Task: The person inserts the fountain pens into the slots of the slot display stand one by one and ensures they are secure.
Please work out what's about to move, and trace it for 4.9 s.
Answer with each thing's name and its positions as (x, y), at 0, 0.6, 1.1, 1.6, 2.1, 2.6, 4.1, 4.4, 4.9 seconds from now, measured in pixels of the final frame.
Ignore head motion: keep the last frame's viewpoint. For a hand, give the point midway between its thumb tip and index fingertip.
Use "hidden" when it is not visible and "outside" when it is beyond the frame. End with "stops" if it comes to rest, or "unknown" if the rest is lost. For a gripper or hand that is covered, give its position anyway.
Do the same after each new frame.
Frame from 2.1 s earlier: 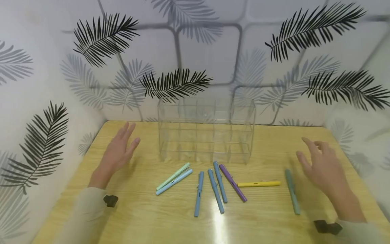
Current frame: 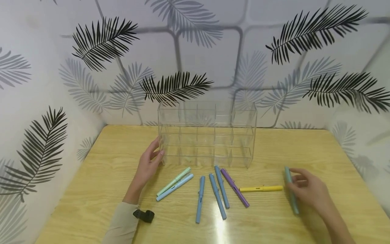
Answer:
teal green fountain pen: (291, 190) (284, 174) (275, 164) (267, 155) (251, 137) (228, 116) (194, 96) (193, 102) (195, 105)
right hand: (282, 172) (278, 155) (269, 146) (264, 136) (251, 123) (234, 104) (204, 84) (200, 90) (205, 94)

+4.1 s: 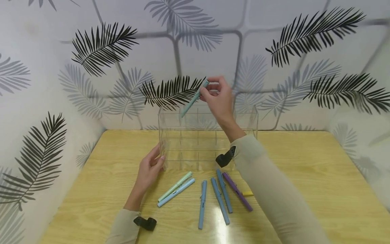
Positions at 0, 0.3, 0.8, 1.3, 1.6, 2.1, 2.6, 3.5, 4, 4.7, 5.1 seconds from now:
teal green fountain pen: (194, 99) (193, 105) (196, 108) stops
yellow fountain pen: (249, 194) (249, 194) (249, 194) (249, 194) (249, 194) (249, 194) (249, 194) (249, 194) (262, 193) (263, 186) (260, 177)
right hand: (204, 88) (201, 93) (205, 97) (206, 98) (206, 98) (216, 94) (234, 120) (260, 168) (267, 183) (270, 181) (270, 172)

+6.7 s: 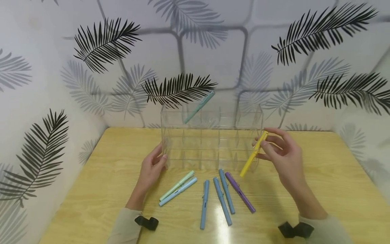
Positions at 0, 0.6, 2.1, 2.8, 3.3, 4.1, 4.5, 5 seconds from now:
yellow fountain pen: (254, 154) (247, 128) (218, 100) (218, 108) stops
right hand: (258, 136) (254, 113) (229, 89) (228, 96) (228, 96) (247, 117) (245, 145) (235, 167)

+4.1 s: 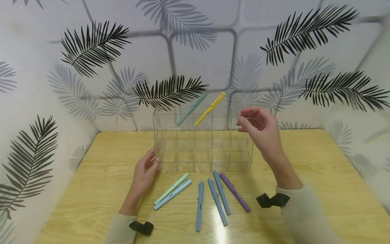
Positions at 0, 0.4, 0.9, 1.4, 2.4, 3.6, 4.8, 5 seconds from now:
purple fountain pen: (235, 192) (235, 192) (235, 192) (235, 192) (234, 189) (243, 170) (251, 114) (249, 108)
right hand: (238, 117) (237, 145) (228, 167) (226, 176) (225, 174) (236, 157) (256, 99) (256, 95)

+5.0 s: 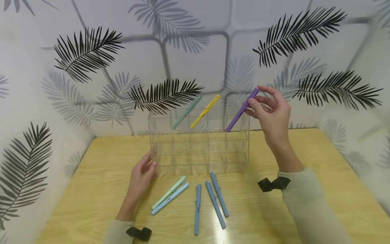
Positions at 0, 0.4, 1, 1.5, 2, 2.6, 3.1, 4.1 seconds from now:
purple fountain pen: (243, 110) (238, 101) (230, 101) (222, 110) stops
right hand: (250, 96) (248, 91) (237, 90) (229, 97) (230, 98) (232, 98) (240, 96) (234, 148)

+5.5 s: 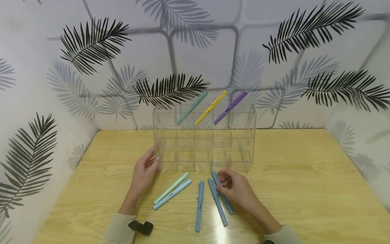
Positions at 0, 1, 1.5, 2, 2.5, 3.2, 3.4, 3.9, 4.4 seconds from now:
blue fountain pen: (222, 192) (222, 178) (223, 171) (219, 158) (215, 142) (200, 124) (198, 124) (193, 127) (191, 132)
right hand: (216, 178) (216, 167) (216, 162) (212, 145) (213, 124) (209, 112) (208, 113) (204, 116) (199, 120)

